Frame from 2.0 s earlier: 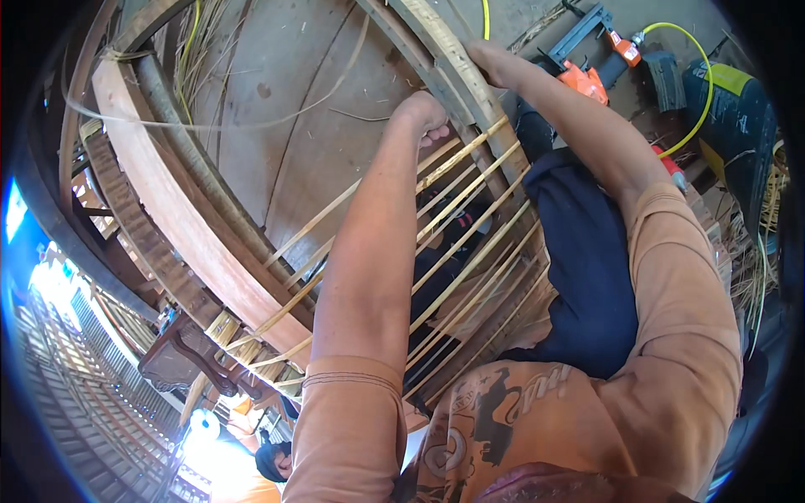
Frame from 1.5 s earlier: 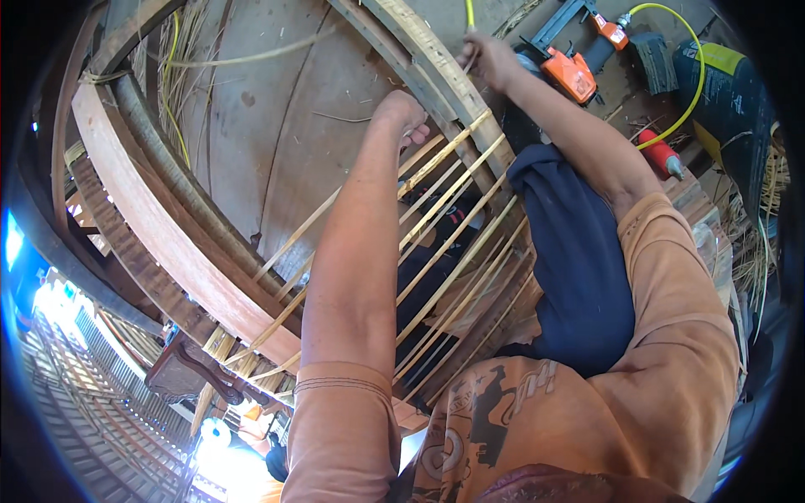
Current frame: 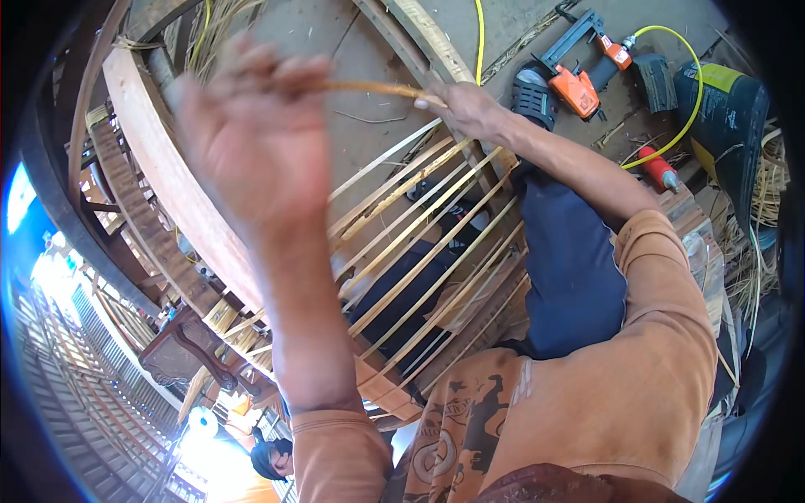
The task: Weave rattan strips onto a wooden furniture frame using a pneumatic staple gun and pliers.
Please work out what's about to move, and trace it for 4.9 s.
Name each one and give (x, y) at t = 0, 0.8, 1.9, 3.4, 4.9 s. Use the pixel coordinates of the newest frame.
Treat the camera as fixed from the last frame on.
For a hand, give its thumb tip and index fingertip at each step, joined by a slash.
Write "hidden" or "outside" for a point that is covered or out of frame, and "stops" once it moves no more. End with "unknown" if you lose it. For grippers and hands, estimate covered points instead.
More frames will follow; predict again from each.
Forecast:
wooden furniture frame with rattan weaving: (226, 258) (226, 258) (251, 256) (257, 245) (259, 301)
long rattan strip: (371, 88) (237, 235) (242, 279) (286, 239) (234, 278)
left hand: (204, 71)/(258, 29) (100, 356)/(102, 357) (195, 311)/(200, 295) (200, 309)/(207, 293) (159, 343)/(185, 312)
right hand: (422, 107)/(432, 105) (416, 144)/(418, 124) (273, 248)/(308, 229) (510, 99)/(504, 89) (373, 416)/(396, 395)

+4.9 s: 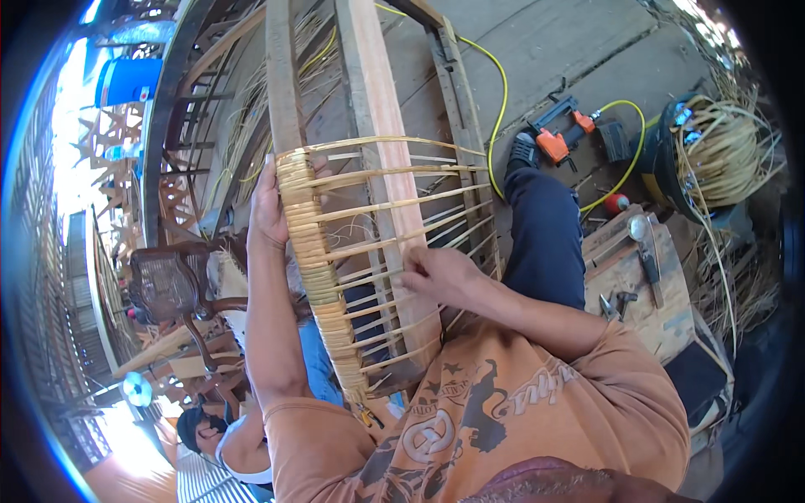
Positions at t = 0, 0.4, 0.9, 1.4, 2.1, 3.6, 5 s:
wooden furniture frame with rattan weaving: (384, 145) (404, 135) (350, 191) (336, 174) (360, 128) (348, 174) (321, 213)
long rattan strip: (365, 140) (368, 120) (338, 114) (315, 110) (330, 117) (314, 292) (310, 305)
yellow air hose: (610, 191) (610, 191) (610, 191) (610, 191) (610, 191) (610, 191) (502, 193)
left hand: (269, 156)/(308, 150) (276, 125)/(314, 128) (270, 81)/(298, 95) (244, 97)/(266, 100) (254, 111)/(285, 120) (254, 296)/(268, 288) (243, 298)/(262, 293)
right hand: (400, 281)/(421, 276) (409, 248)/(435, 245) (375, 207)/(386, 215) (472, 94)/(468, 99) (465, 138)/(470, 147) (261, 131)/(265, 110) (487, 160)/(490, 164)

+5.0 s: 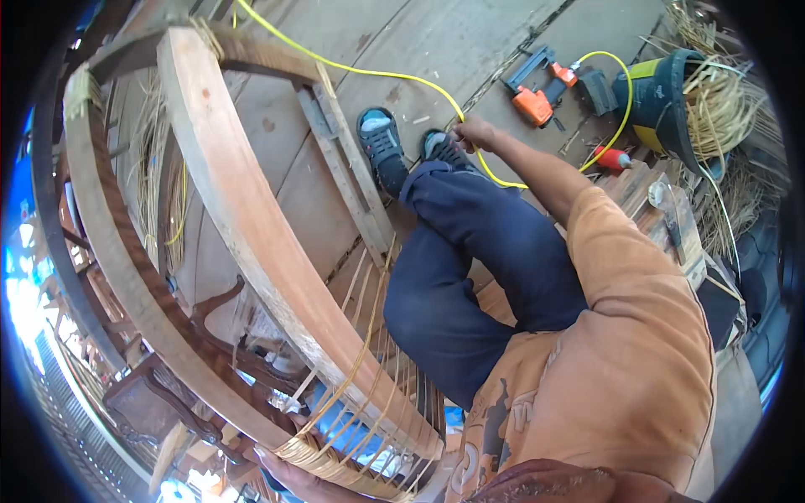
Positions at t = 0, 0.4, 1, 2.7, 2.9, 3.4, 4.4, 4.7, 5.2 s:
wooden furniture frame with rattan weaving: (283, 277) (328, 296) (417, 334) (409, 330) (416, 338) (446, 402) (418, 388) (419, 365) (425, 359)
long rattan strip: (327, 405) (358, 419) (381, 408) (430, 378) (430, 403) (455, 427) (288, 456) (342, 389) (405, 388)
yellow air hose: (484, 163) (590, 84) (675, 152) stops
left hand: (247, 438)/(263, 415) (295, 460)/(322, 431) (328, 438)/(356, 408) (325, 436)/(296, 407) (356, 435)/(317, 408) (374, 449)/(351, 437) (317, 438)/(335, 418) (307, 420)/(328, 399) (311, 428)/(300, 405)
right hand: (463, 129)/(466, 133) outside (455, 281)/(422, 251) (498, 361)/(500, 347) (503, 388)/(499, 372) outside/(455, 500) (356, 436)/(341, 423) (354, 343)/(336, 334) (452, 381)/(453, 349)

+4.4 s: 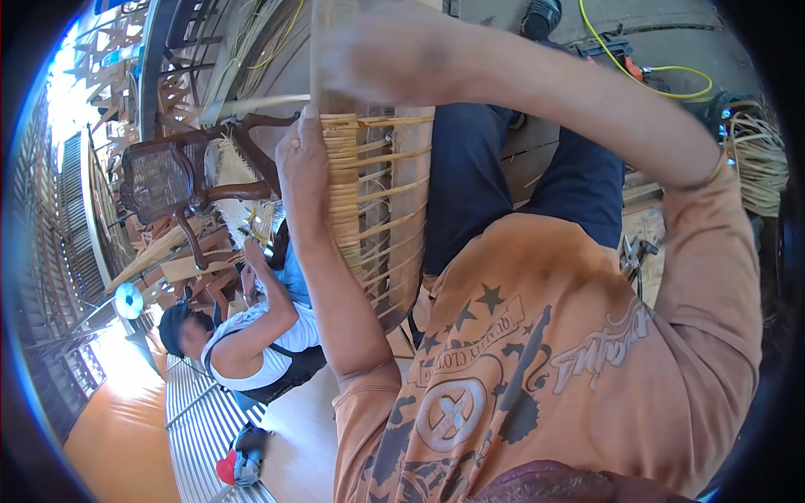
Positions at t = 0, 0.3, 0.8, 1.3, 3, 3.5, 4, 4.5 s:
wooden furniture frame with rattan weaving: (390, 132) (400, 125) (407, 130) (409, 112) (368, 137) (360, 141) (360, 143) (368, 153)
long rattan strip: (283, 101) (339, 124) (382, 116) (393, 126) (297, 86) (319, 89) stops
left hand: (306, 112)/(322, 130) (306, 114)/(327, 118) (305, 116)/(306, 114) (329, 94)/(304, 116) (325, 84)/(346, 79) (300, 88)/(329, 92) (416, 137)/(422, 117) (396, 155)/(400, 156)
right hand: (340, 75)/(337, 71) (366, 101)/(358, 96) (413, 101)/(426, 99) (443, 145)/(444, 154) outside (322, 94)/(334, 73) (330, 94)/(339, 82) (331, 93)/(343, 81)

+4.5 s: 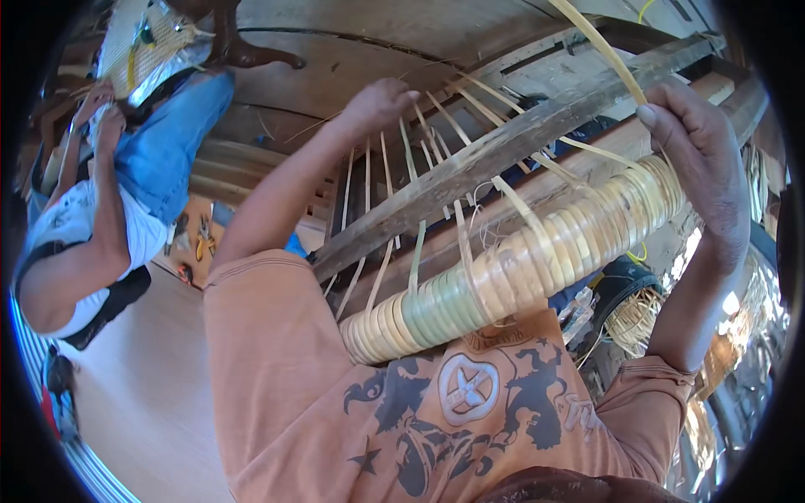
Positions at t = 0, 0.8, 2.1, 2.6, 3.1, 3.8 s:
wooden furniture frame with rattan weaving: (541, 170) (580, 172) (564, 130) (576, 120) (569, 113) (617, 142)
long rattan strip: (610, 57) (624, 41) (641, 51) (640, 48) (635, 51) outside
left hand: (410, 104)/(398, 101) (440, 76)/(433, 68) (444, 76)/(438, 82) (433, 77)/(426, 83) (443, 74)/(440, 82) (497, 42)/(486, 50)
right hand: (627, 106)/(640, 116) (641, 95)/(637, 95) (654, 108)/(655, 105) (648, 103)/(649, 101) (654, 104)/(655, 102) (610, 63)/(614, 70)

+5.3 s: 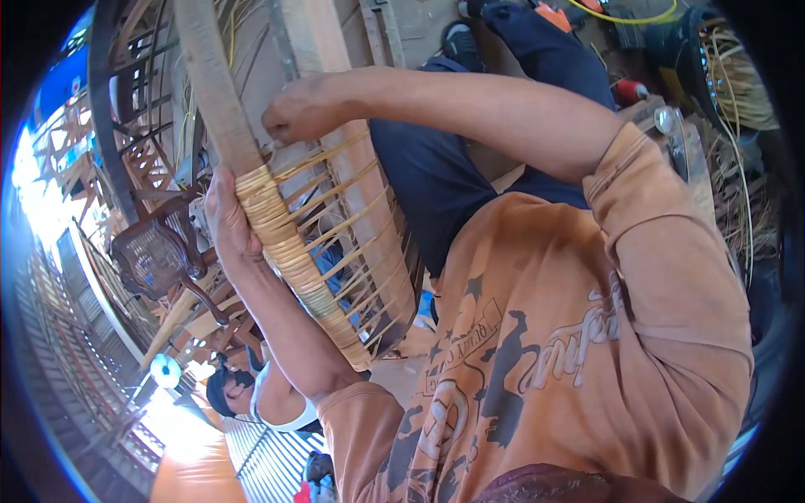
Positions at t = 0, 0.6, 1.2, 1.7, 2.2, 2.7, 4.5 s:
wooden furniture frame with rattan weaving: (333, 145) (315, 134) (323, 134) (349, 200) (348, 195) (331, 172) (313, 117)
long rattan strip: (264, 157) (297, 164) (298, 161) (245, 186) (270, 199) (214, 222) (257, 179)
left hand: (221, 167)/(241, 153) (231, 157)/(233, 171) (240, 157)/(243, 171) (228, 191)/(226, 177) (244, 185)/(217, 187) (226, 187)/(204, 195) (234, 163)/(236, 167)
right hand: (281, 140)/(286, 134) (356, 172)/(365, 171) (348, 172)/(358, 164) (288, 183)/(308, 187) (220, 233)/(238, 238) (172, 228)/(176, 232) (295, 172)/(299, 172)

